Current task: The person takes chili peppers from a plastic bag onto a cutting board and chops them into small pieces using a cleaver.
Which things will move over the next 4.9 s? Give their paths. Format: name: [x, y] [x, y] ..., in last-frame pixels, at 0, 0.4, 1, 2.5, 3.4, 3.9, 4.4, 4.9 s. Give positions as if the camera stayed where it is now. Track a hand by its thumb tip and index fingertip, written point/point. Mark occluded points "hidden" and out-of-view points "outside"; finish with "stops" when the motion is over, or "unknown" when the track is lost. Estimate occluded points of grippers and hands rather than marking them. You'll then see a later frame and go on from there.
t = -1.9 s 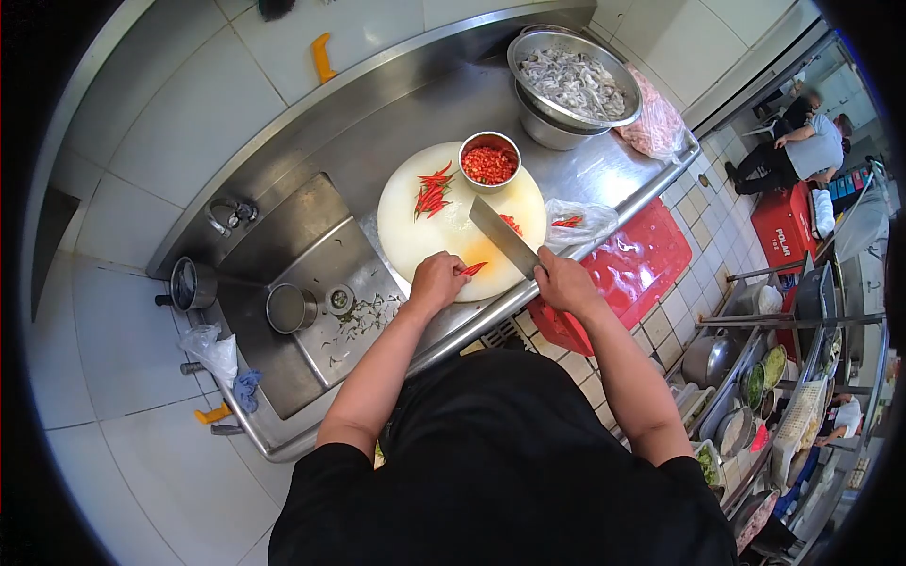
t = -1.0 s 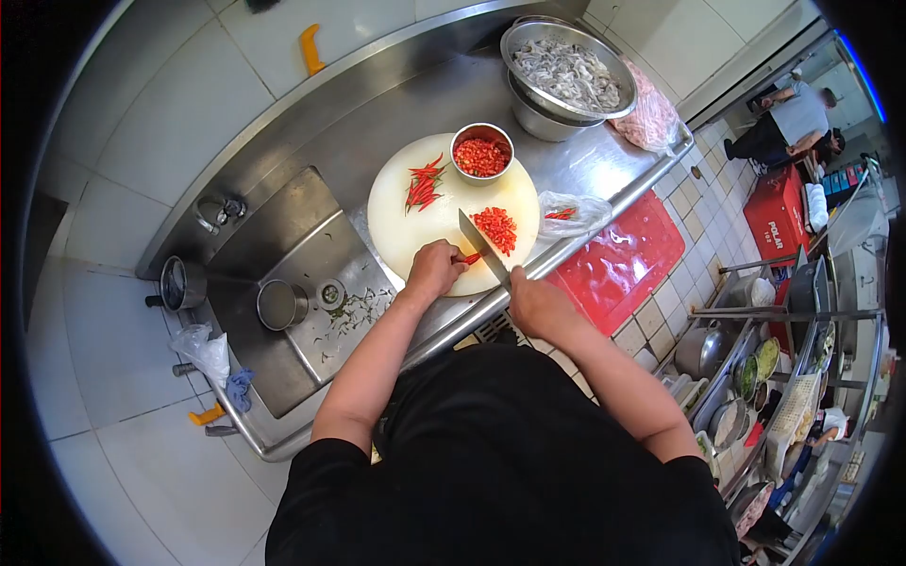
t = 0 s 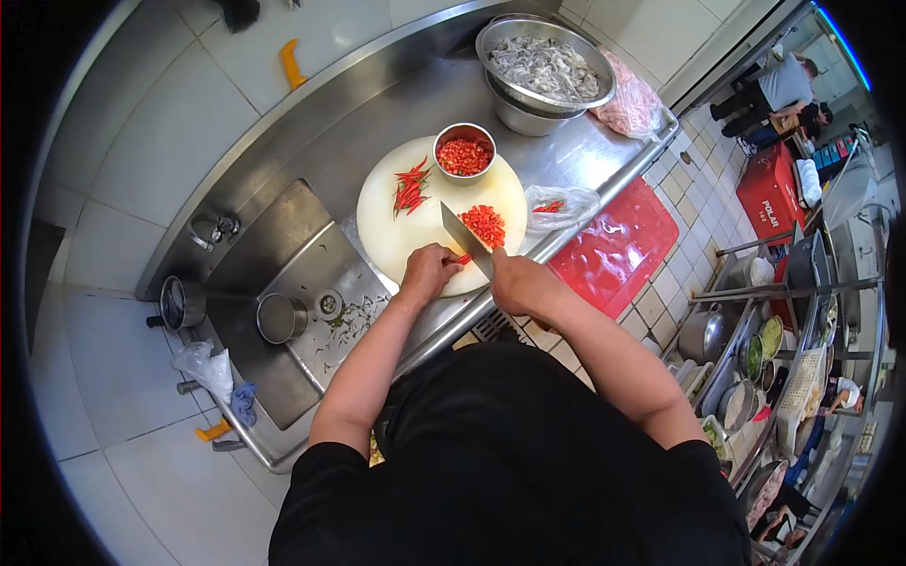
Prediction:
steel cleaver: [469, 239] [471, 243] [476, 254] [472, 258] [482, 264] stops
left hand: [461, 268]/[455, 260] [461, 268]/[457, 261] [456, 268]/[454, 266] [453, 269]/[453, 265] [357, 296]/[355, 297] [408, 188]/[404, 185] [418, 183]/[413, 169] [407, 183]/[406, 171]
right hand: [504, 278]/[506, 268] [506, 282]/[508, 273] [512, 295]/[514, 288] [508, 300]/[511, 294] stops

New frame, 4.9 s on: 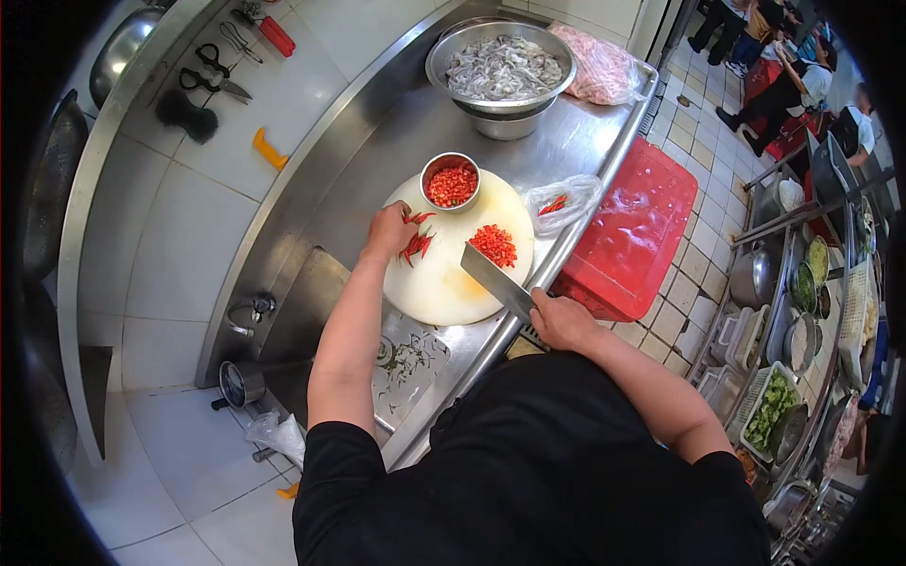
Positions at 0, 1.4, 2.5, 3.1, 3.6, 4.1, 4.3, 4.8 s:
steel cleaver: [498, 282] [499, 252] [496, 262] [496, 262] [496, 262] [485, 264] [481, 267] [478, 267]
small bunch of red chili peppers: [418, 218] [468, 291] [474, 291] [474, 290] [480, 298] [479, 290] stops
left hand: [409, 226]/[405, 214] [451, 295]/[447, 293] [468, 302]/[461, 287] [460, 293]/[460, 287] [472, 305]/[466, 292] [473, 300]/[469, 293] stops
right hand: [535, 314]/[539, 301] [539, 273]/[540, 264] [533, 287]/[538, 278] [533, 287]/[539, 278] [533, 288]/[538, 279] [524, 293]/[530, 283] stops

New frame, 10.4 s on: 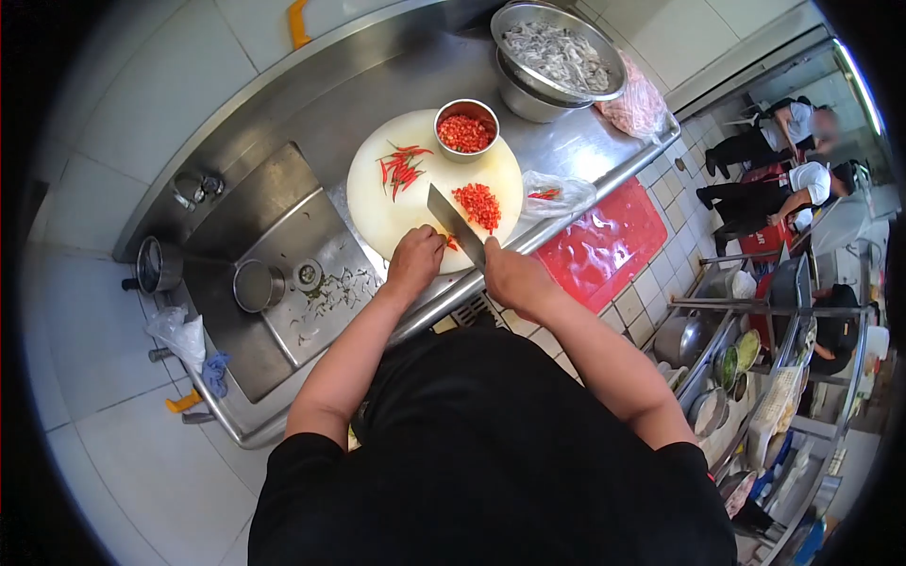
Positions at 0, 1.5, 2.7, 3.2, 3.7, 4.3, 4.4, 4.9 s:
steel cleaver: [457, 226] [459, 239] [473, 240] [476, 233] stops
small bunch of red chili peppers: hidden hidden hidden [399, 167] [383, 184] [380, 177] [383, 178] [393, 188]
left hand: [443, 244]/[443, 240] [442, 247]/[436, 248] [339, 267]/[337, 263] [398, 173]/[391, 171] [382, 191]/[375, 190] [378, 176]/[371, 175] [385, 177]/[377, 179] [392, 202]/[385, 201]

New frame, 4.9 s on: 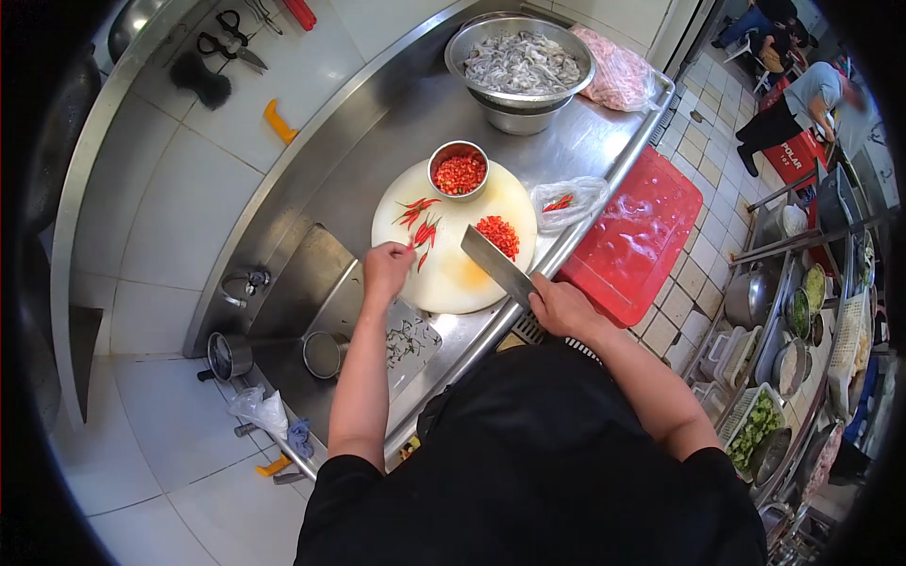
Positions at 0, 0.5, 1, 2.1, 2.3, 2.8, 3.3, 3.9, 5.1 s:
steel cleaver: [497, 265] [497, 253] [495, 253] [493, 253] [493, 253] [494, 251] [494, 253] [475, 260] [471, 259]
small bunch of red chili peppers: [412, 245] [465, 280] [466, 284] [466, 284] [466, 284] [465, 281] [467, 282] [477, 276] [478, 276]
single red chili pepper: [422, 260] [422, 260] [421, 252] [444, 258] [457, 278] [461, 277] [464, 278] hidden hidden
left hand: [415, 257]/[409, 258] [464, 287]/[458, 282] [432, 260]/[428, 253] [430, 265]/[428, 261] [447, 289]/[444, 284] [456, 288]/[453, 282] [466, 294]/[457, 284] [474, 289]/[469, 287] [475, 286]/[470, 285]
right hand: [534, 297]/[539, 289] [532, 279]/[537, 272] [530, 284]/[535, 276] [529, 285]/[535, 277] [529, 284]/[536, 276] [531, 283]/[537, 276] [531, 283]/[537, 277] [521, 287]/[521, 279] [516, 289]/[518, 280]

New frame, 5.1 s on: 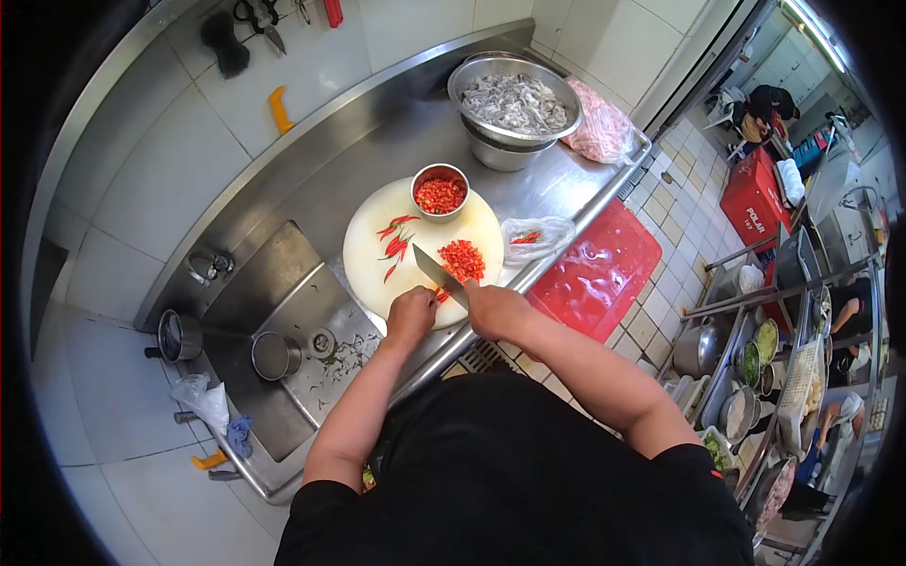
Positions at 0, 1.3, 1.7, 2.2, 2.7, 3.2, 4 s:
steel cleaver: [440, 276] [442, 287] [442, 288] [443, 290] [436, 282] [433, 281] [457, 287]
left hand: [438, 305]/[433, 303] [435, 304]/[433, 300] [434, 304]/[432, 302] [433, 306]/[432, 302] [432, 307]/[431, 302] [431, 308]/[430, 305] [373, 288]/[369, 285]

